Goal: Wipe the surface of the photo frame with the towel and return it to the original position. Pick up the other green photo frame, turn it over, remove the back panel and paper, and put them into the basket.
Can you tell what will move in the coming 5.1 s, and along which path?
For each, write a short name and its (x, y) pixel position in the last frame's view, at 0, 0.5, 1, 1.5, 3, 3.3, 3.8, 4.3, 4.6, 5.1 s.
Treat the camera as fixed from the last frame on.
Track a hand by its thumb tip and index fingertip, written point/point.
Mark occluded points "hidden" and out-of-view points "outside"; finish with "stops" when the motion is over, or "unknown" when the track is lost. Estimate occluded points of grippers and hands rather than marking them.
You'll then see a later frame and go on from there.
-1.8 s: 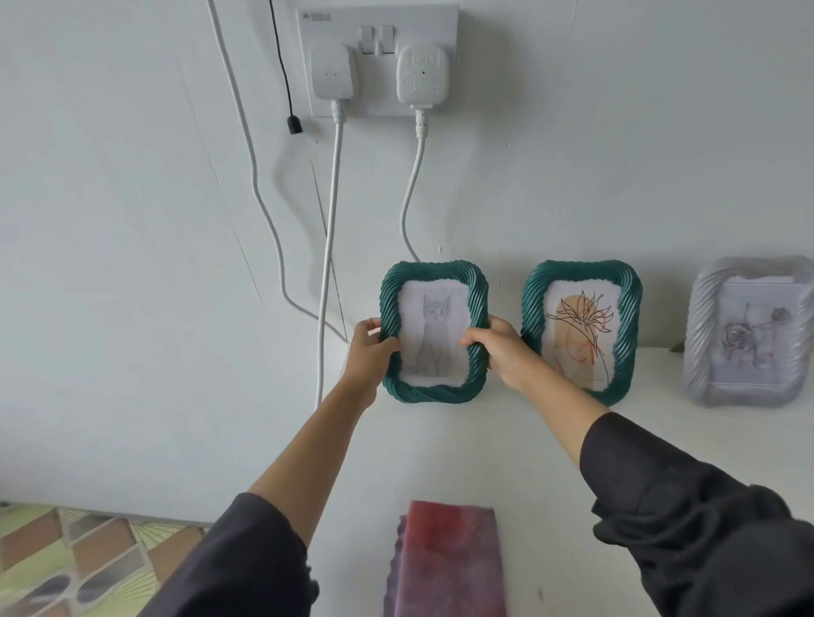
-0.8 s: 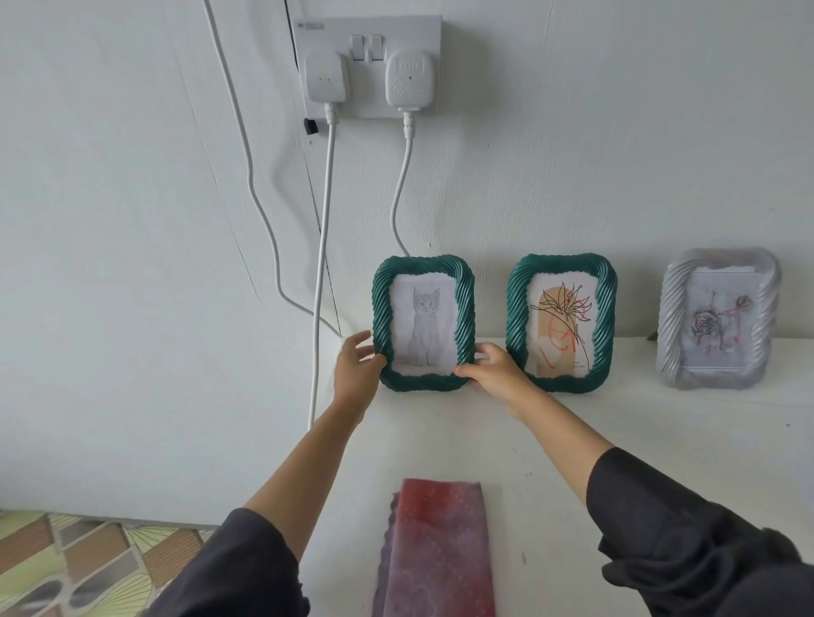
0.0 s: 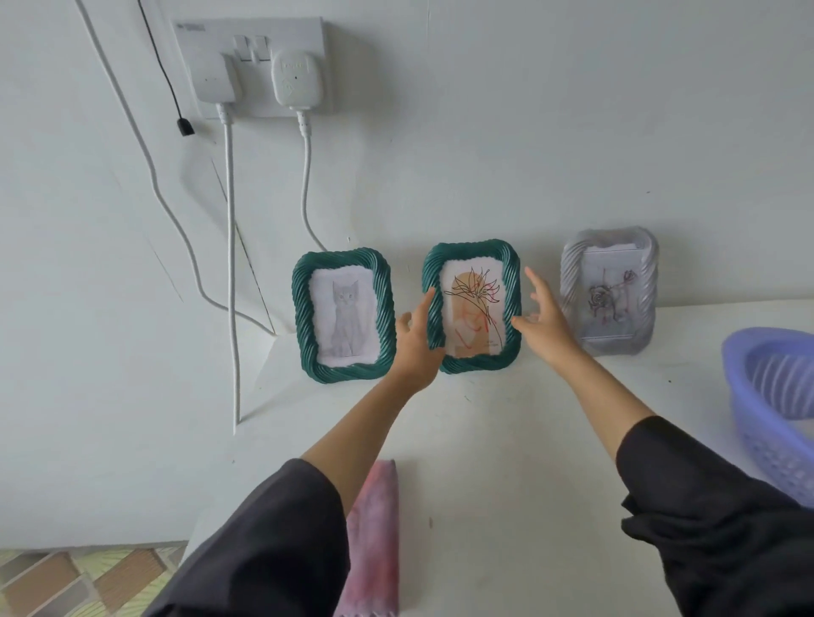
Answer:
green twisted-rim photo frame: (472, 307) (482, 314) (530, 345) (646, 479) (559, 496) (563, 499) (558, 500) (565, 503) (579, 511) (591, 522)
brown cardboard back panel: hidden hidden hidden hidden (556, 494) (561, 498) (556, 497) (564, 501) (577, 509) (586, 516)
paper with orange flower drawing: (472, 307) (482, 314) (527, 343) hidden hidden hidden hidden hidden hidden hidden
left hand: (439, 352)/(432, 288) (445, 338)/(452, 295) (483, 361)/(478, 336) (564, 381)/(558, 365) (497, 431)/(495, 429) (502, 430)/(500, 430) (501, 421)/(489, 416) (517, 465)/(515, 459) (551, 540)/(552, 531) outside/(572, 592)
right hand: (513, 316)/(526, 265) (523, 331)/(532, 280) (585, 344)/(590, 302) (618, 457)/(608, 420) (573, 426)/(561, 420) (572, 423)/(568, 425) (569, 419)/(567, 424) (606, 470)/(599, 466) (644, 547)/(630, 535) outside/(650, 572)

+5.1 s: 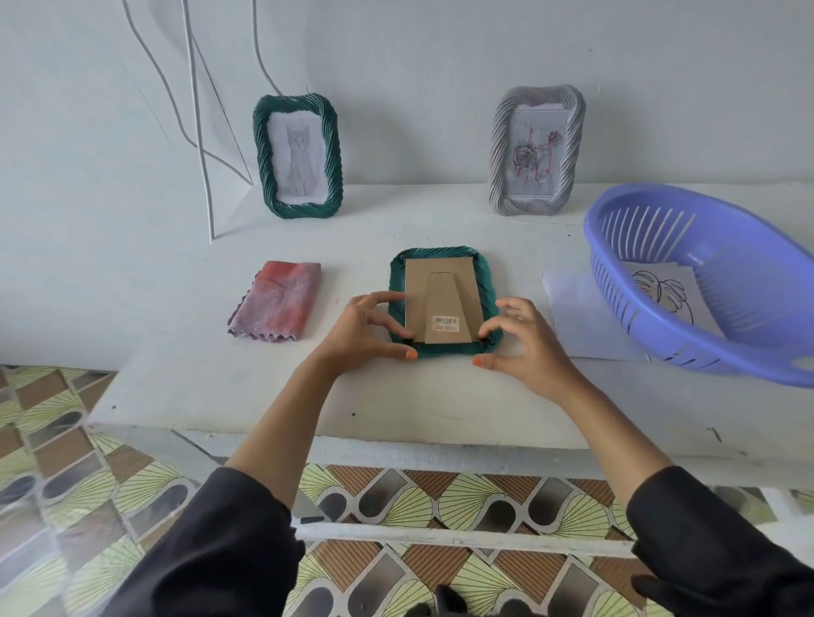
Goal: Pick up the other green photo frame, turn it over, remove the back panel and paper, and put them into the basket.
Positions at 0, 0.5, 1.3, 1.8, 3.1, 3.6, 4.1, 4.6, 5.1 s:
brown cardboard back panel: (443, 299) (443, 300) (444, 301) (446, 296) (360, 295) stops
paper with orange flower drawing: hidden hidden hidden hidden (446, 300) (446, 300) (444, 288) (535, 291) (582, 310)
left hand: (415, 356)/(415, 336) (417, 357)/(418, 342) (406, 300)/(410, 296) (416, 286)/(415, 285) (321, 303)/(327, 293) (422, 301)/(403, 288) (409, 288)/(408, 292) (510, 297)/(504, 286) (568, 316)/(564, 308)
right hand: (473, 360)/(479, 337) (473, 362)/(477, 347) (477, 311)/(479, 292) (479, 313)/(482, 295) (480, 311)/(479, 291) (479, 311)/(478, 291) (491, 298)/(497, 268) (631, 295)/(634, 260) (643, 285)/(657, 262)

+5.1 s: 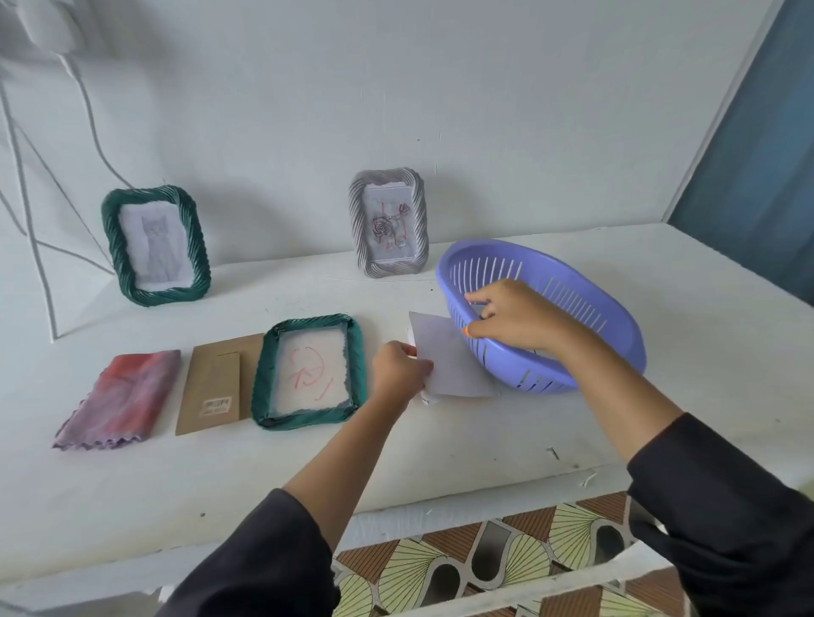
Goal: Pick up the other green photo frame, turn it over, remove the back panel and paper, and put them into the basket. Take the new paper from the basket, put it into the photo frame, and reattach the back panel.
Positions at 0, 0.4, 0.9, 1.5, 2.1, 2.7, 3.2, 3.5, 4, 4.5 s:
paper with monstera leaf drawing: hidden hidden (511, 336) (488, 279) (313, 350) (308, 373) (306, 371) stops
left hand: (426, 365)/(421, 359) (430, 339)/(406, 340) (461, 307)/(451, 287) (451, 267)/(458, 281) (295, 345)/(300, 357) (285, 372)/(276, 357) (283, 374)/(279, 350) (283, 372)/(277, 349) (282, 367)/(279, 346) (234, 377)/(194, 368)
right hand: (467, 330)/(481, 307) (458, 319)/(482, 333) (543, 359)/(553, 357) (515, 275)/(528, 284) (350, 345)/(362, 317) (336, 373)/(344, 352) (330, 370)/(335, 350) stops

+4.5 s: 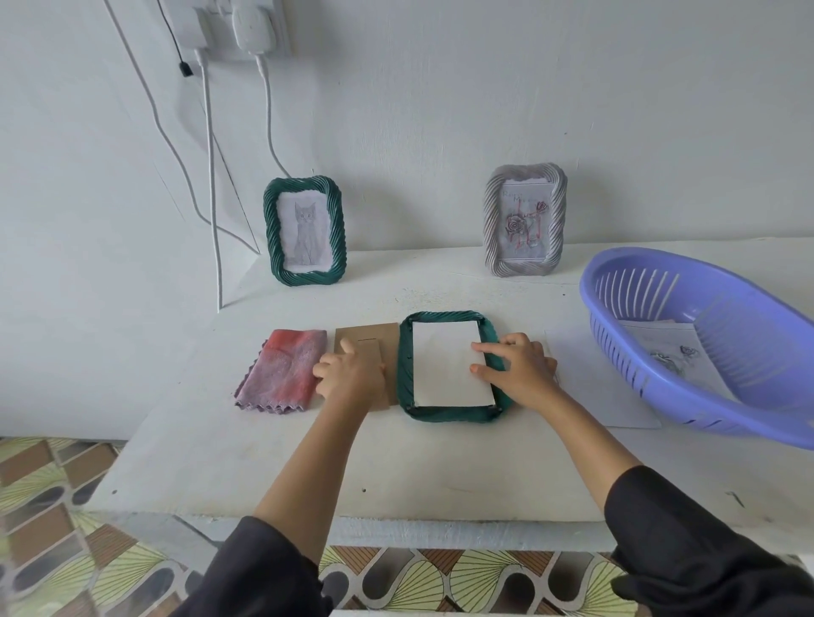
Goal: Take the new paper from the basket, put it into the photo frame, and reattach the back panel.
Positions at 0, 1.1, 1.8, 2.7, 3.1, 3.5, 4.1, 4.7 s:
brown cardboard back panel: (368, 360) (443, 348) (454, 357) (453, 362) stops
paper with monstera leaf drawing: (450, 364) (458, 387) (458, 387) hidden hidden hidden hidden hidden
left hand: (377, 362)/(340, 349) (435, 340)/(408, 315) (447, 346)/(417, 326) (448, 348)/(426, 357) (426, 343)/(412, 356) (407, 371)/(417, 372) (415, 386)/(411, 380) (423, 411)/(424, 397)
right hand: (471, 363)/(470, 343) (474, 339)/(472, 324) (485, 352)/(479, 340) (488, 354)/(486, 354) (491, 338)/(488, 346) (489, 363)/(493, 372) (482, 388)/(488, 389) (481, 408)/(485, 392)

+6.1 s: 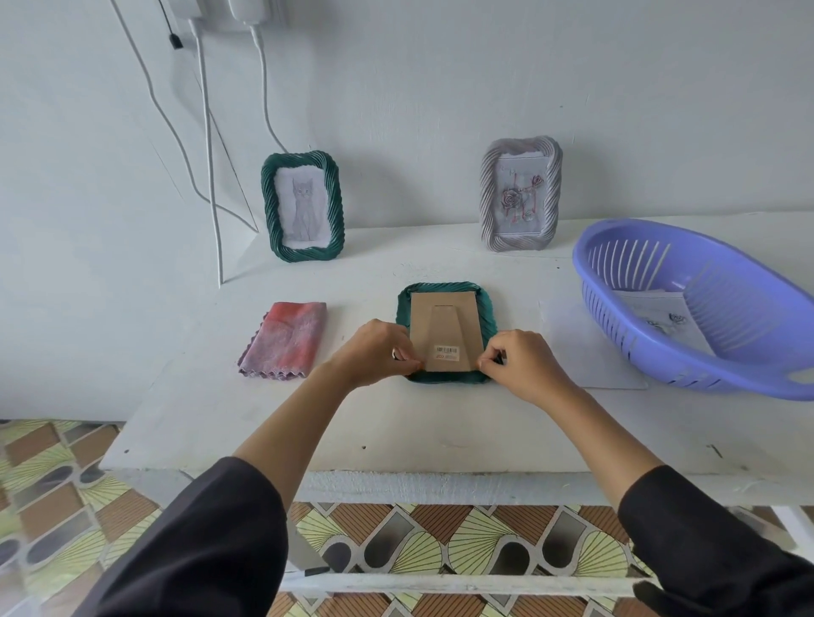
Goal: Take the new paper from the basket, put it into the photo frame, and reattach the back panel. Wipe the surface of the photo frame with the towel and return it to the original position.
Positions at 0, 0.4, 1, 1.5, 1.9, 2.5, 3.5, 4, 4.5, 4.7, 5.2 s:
green twisted-rim photo frame: (446, 332) (446, 333) (441, 338) (444, 340) (446, 338) (448, 336) (415, 313) (427, 337) stops
brown cardboard back panel: (446, 331) (445, 330) (440, 336) (443, 338) (445, 338) (447, 335) (401, 356) hidden hidden hidden hidden
paper with monstera leaf drawing: hidden hidden hidden hidden hidden hidden (417, 310) (426, 333) stops
pink and red folded towel: (285, 340) (285, 340) (285, 340) (285, 340) (285, 340) (285, 340) (285, 340) (285, 340) (285, 340) (283, 340) (302, 328)
left hand: (416, 363)/(413, 363) (417, 342)/(423, 340) (416, 291)/(413, 282) (416, 295)/(415, 286) (418, 295)/(420, 292) (394, 316)/(403, 302) (408, 255)/(386, 247) (391, 317)/(390, 302) (385, 307)/(376, 289) (338, 319)/(279, 289) (319, 296)/(297, 295)
right hand: (486, 359)/(489, 369) (479, 342)/(487, 355) (474, 291)/(481, 293) (477, 295)/(476, 298) (481, 300)/(479, 300) (489, 310)/(488, 297) (419, 267)/(405, 263) (461, 322)/(466, 300) (462, 324)/(470, 301) (461, 325)/(469, 301) (431, 304)/(462, 279)

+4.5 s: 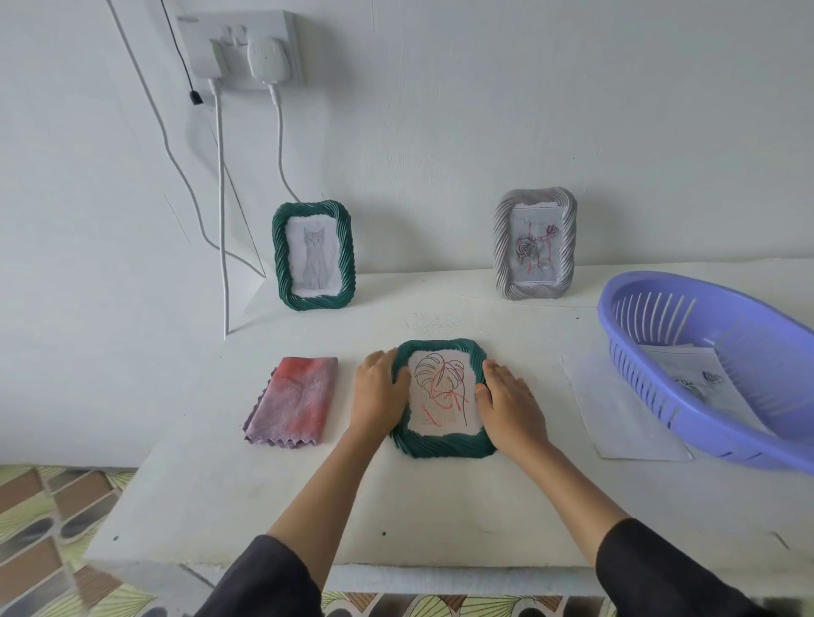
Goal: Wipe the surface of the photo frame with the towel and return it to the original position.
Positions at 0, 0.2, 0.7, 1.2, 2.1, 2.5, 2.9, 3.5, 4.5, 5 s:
pink and red folded towel: (293, 401) (292, 401) (314, 389) (464, 320) (465, 369) (474, 367) (471, 408) (478, 399) (447, 355) (287, 401)
left hand: (401, 365)/(390, 344) (350, 376)/(289, 343) (332, 355)/(307, 350) (394, 328)/(381, 318) (399, 369)/(401, 348) (399, 370)/(401, 349) (398, 371)/(401, 349) (398, 370)/(401, 348) (487, 332)/(432, 308) (334, 389)/(301, 362)
right hand: (483, 383)/(489, 356) (482, 383)/(488, 356) (452, 365)/(482, 335) (469, 311)/(467, 308) (471, 376)/(435, 364) (493, 370)/(453, 362) (497, 418)/(448, 409) (510, 400)/(458, 399) (471, 327)/(427, 342) (513, 327)/(479, 337)

